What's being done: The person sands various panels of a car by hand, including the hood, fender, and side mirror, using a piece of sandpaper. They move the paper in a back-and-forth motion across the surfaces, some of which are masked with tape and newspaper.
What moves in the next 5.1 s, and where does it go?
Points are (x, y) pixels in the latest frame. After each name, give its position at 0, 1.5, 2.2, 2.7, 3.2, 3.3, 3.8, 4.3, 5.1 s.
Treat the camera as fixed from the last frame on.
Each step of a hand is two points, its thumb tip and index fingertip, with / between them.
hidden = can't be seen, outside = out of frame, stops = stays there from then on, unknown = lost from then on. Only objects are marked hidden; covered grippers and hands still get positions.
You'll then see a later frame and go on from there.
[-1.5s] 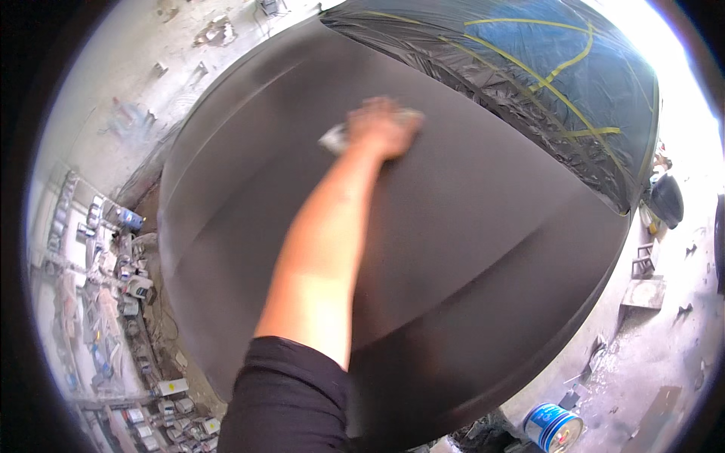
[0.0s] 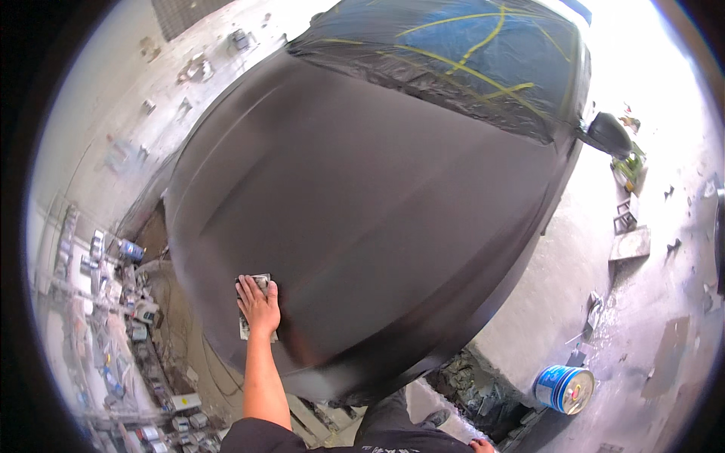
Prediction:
folded gray sandpaper sheet: (257, 304) (307, 330) (247, 346) (356, 305) (229, 343) (228, 342) (334, 236) (209, 322) (335, 201)
left hand: (274, 283)/(248, 273) (329, 298)/(291, 297) (249, 332)/(237, 348) (382, 269)/(337, 277) (220, 335)/(224, 351) (220, 328)/(220, 345) (358, 213)/(329, 203) (204, 307)/(199, 320) (368, 175)/(331, 170)
right hand: (469, 443)/(467, 443) (522, 400)/(522, 395) (525, 340)/(523, 336) (526, 312)/(527, 311) (509, 343)/(511, 340) (509, 347)/(511, 344) (508, 358)/(509, 352) (506, 372)/(508, 367) (511, 362)/(510, 358)

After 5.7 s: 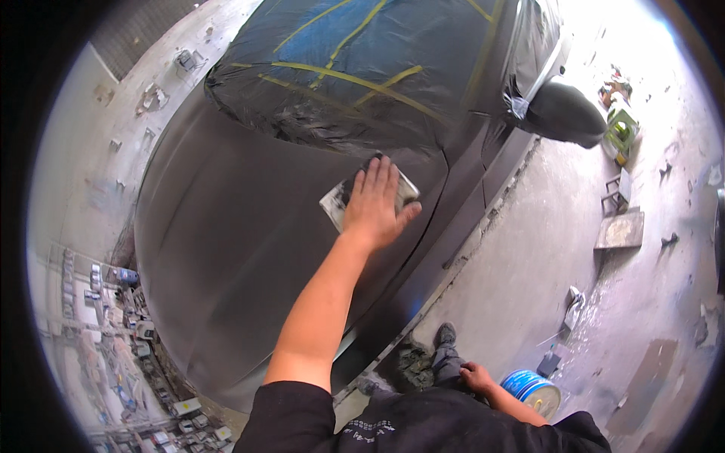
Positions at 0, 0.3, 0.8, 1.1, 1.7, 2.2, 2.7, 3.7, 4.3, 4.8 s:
folded gray sandpaper sheet: (368, 196) (336, 212) (371, 243) (416, 181) (335, 324) (368, 301) (268, 396) (309, 418) (273, 400) (301, 344)
left hand: (414, 206)/(388, 165) (385, 207)/(353, 176) (415, 261)/(408, 216) (457, 205)/(449, 160) (374, 338)/(364, 300) (398, 303)/(393, 275) (272, 402)/(263, 388) (276, 428)/(288, 401) (288, 383)/(261, 382) (320, 322)/(282, 342)
right hand: (460, 371)/(461, 367) (460, 378)/(460, 375) (462, 377)/(462, 375) (465, 378)/(465, 375) (458, 374)/(458, 370) (468, 374)/(467, 371) (450, 365)/(451, 359) (324, 412)/(318, 401) (390, 358)/(389, 357) (432, 335)/(430, 334)

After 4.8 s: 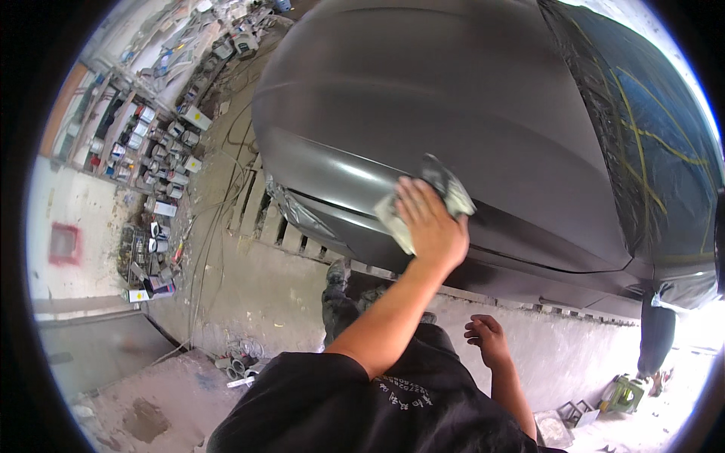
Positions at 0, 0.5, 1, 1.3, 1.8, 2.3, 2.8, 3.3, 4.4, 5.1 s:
folded gray sandpaper sheet: (425, 204) (417, 209) (271, 145) (300, 174) (267, 105) (327, 151) (275, 110) (500, 183) (577, 215) (434, 116)
left hand: (461, 213)/(417, 182) (443, 209)/(400, 179) (287, 133)/(269, 130) (324, 170)/(298, 152) (271, 103)/(262, 104) (344, 156)/(322, 128) (298, 106)/(283, 96) (520, 216)/(521, 172) (585, 244)/(594, 209) (464, 139)/(456, 108)
right hand: (476, 320)/(471, 317) (461, 320)/(457, 319) (433, 324)/(433, 322) (425, 334)/(427, 331) (424, 326)/(425, 326) (420, 330)/(422, 327) (409, 347)/(413, 347) (445, 358)/(444, 358) (423, 381)/(420, 380) (403, 369)/(402, 369)

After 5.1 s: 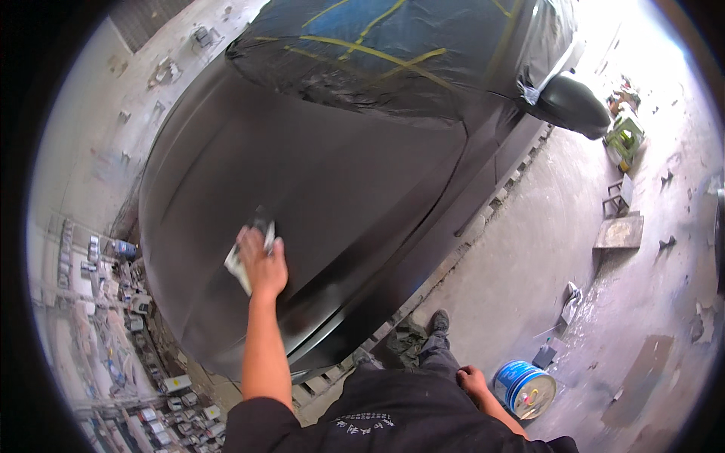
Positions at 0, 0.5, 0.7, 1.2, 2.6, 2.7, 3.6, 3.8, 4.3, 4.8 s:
folded gray sandpaper sheet: (252, 254) (412, 150) (398, 195) (427, 172) (475, 145) (471, 161) (457, 187) (428, 236) (404, 270) (285, 371)
left hand: (279, 241)/(256, 229) (433, 171)/(429, 134) (412, 218)/(424, 176) (441, 191)/(451, 154) (483, 170)/(492, 139) (481, 185)/(488, 152) (476, 205)/(468, 170) (447, 248)/(436, 215) (427, 268)/(391, 256) (295, 355)/(276, 363)
right hand: (459, 372)/(460, 371) (466, 373)/(466, 373) (466, 373)/(466, 373) (465, 373)/(465, 373) (466, 374)/(465, 374) (466, 374)/(465, 374) (515, 337)/(514, 336) (532, 329)/(531, 329) (538, 303)/(538, 301) (527, 282)/(530, 279)

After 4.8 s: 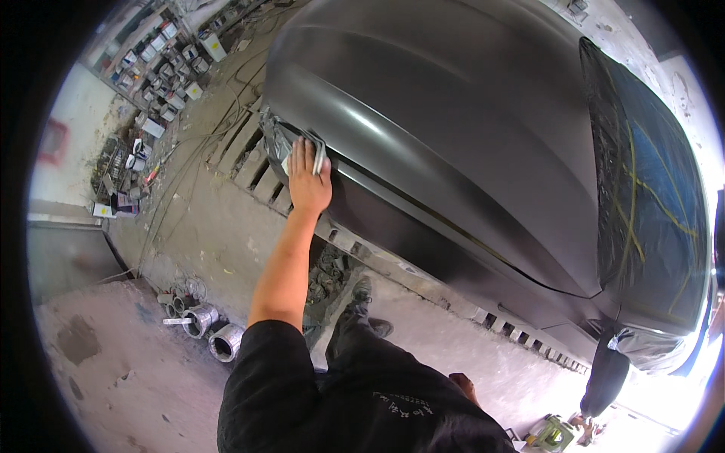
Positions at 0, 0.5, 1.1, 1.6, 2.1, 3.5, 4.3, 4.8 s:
folded gray sandpaper sheet: (306, 155) (315, 161) (388, 219) (400, 237) hidden (406, 251) (326, 193) (403, 241)
left hand: (332, 163)/(313, 143) (337, 147)/(311, 144) (419, 217)/(377, 199) (428, 231)/(389, 211) unknown
right hand: (447, 381)/(449, 383) (450, 370)/(452, 368) (456, 375)/(459, 372) (453, 376)/(455, 374) (454, 391)/(455, 390) (465, 398)/(465, 392) (463, 393)/(464, 389) (459, 394)/(458, 392)

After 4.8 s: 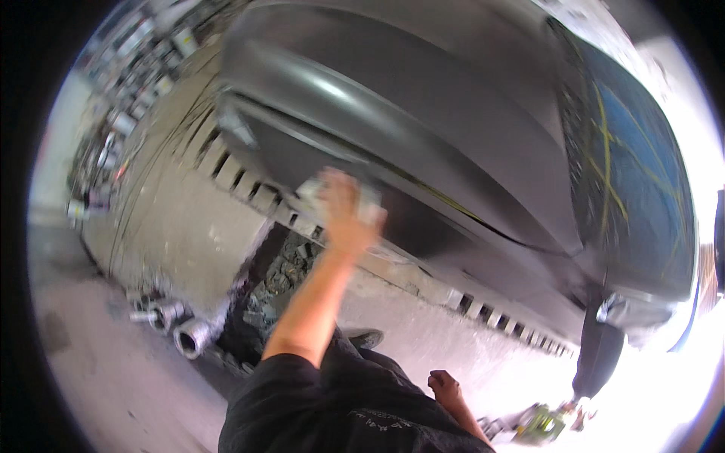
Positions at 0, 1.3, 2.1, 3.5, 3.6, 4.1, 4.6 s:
folded gray sandpaper sheet: (339, 200) (501, 260) (472, 249) (399, 225) (417, 239) (482, 280) (461, 260)
left hand: (377, 214)/(350, 181) (475, 272)/(500, 277) (440, 265)/(473, 265) (381, 239)/(412, 237) (401, 253)/(431, 248) (473, 292)/(499, 283) (435, 263)/(462, 273)
right hand: (430, 378)/(429, 376) (316, 370)/(315, 367) (302, 359)/(301, 356) (295, 353)/(295, 351) (295, 354)/(294, 352) (288, 353)/(288, 350) (291, 352)/(289, 348)

